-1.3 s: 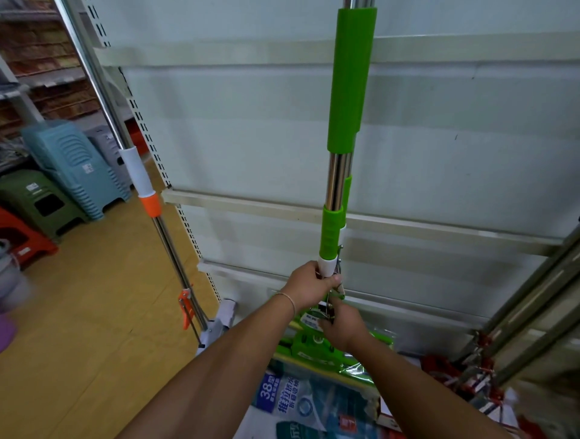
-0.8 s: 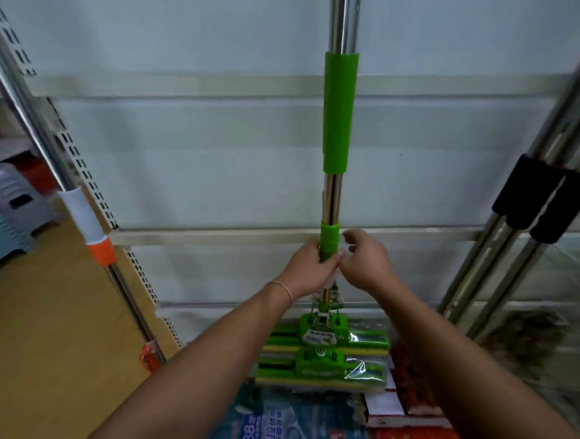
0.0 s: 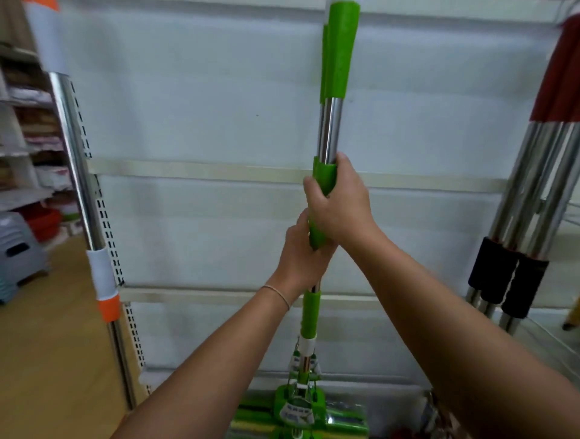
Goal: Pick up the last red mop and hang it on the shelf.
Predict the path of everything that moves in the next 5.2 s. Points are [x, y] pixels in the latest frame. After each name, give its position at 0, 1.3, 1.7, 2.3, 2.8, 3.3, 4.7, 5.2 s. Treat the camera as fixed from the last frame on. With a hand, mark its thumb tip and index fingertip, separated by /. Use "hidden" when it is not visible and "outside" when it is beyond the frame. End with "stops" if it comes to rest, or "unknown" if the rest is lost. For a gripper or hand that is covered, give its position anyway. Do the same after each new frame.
green sponge mop with steel handle: [312, 297] [322, 274] [321, 267] [309, 275] [306, 300] [124, 347] stops
orange-red and white mop with steel handle: [107, 294] [107, 294] [107, 294] [107, 294] [107, 294] [107, 294] [135, 295] [119, 299]
left hand: [340, 231]/[335, 223] [343, 227]/[334, 216] [347, 232]/[337, 230] [342, 246]/[334, 232] [260, 331]/[253, 308] [159, 349]/[168, 342] [124, 319]/[128, 303] [119, 307]/[103, 312]
right hand: [307, 175]/[325, 161] [322, 181]/[340, 148] [322, 180]/[342, 158] [319, 187]/[339, 170] [303, 352]/[313, 359] [186, 353]/[213, 337] [118, 384]/[128, 385] [108, 395]/[113, 396]

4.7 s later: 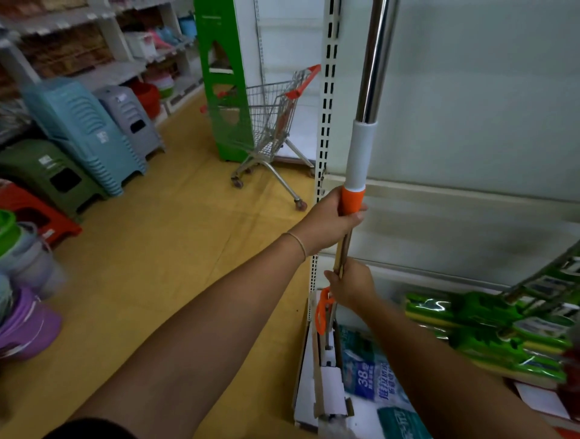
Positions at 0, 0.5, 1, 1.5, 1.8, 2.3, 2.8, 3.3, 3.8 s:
orange-red and white mop with steel handle: [355, 185] [350, 189] [339, 188] [341, 178] [346, 176] [351, 164] [349, 164] [352, 156] [352, 156]
left hand: [361, 214]/[359, 195] [375, 201]/[365, 206] [353, 189]/[348, 196] [351, 168]/[348, 176] [353, 168]/[352, 174] [373, 152]/[357, 151] [369, 74]/[361, 102] [378, 61]/[361, 98] [375, 76]/[364, 97]
right hand: [326, 269]/[334, 270] [320, 277]/[322, 278] [310, 259]/[309, 274] [321, 252]/[322, 252] [326, 245]/[328, 244] [346, 194]/[353, 216] outside/[373, 0] outside/[383, 18] outside/[376, 29]

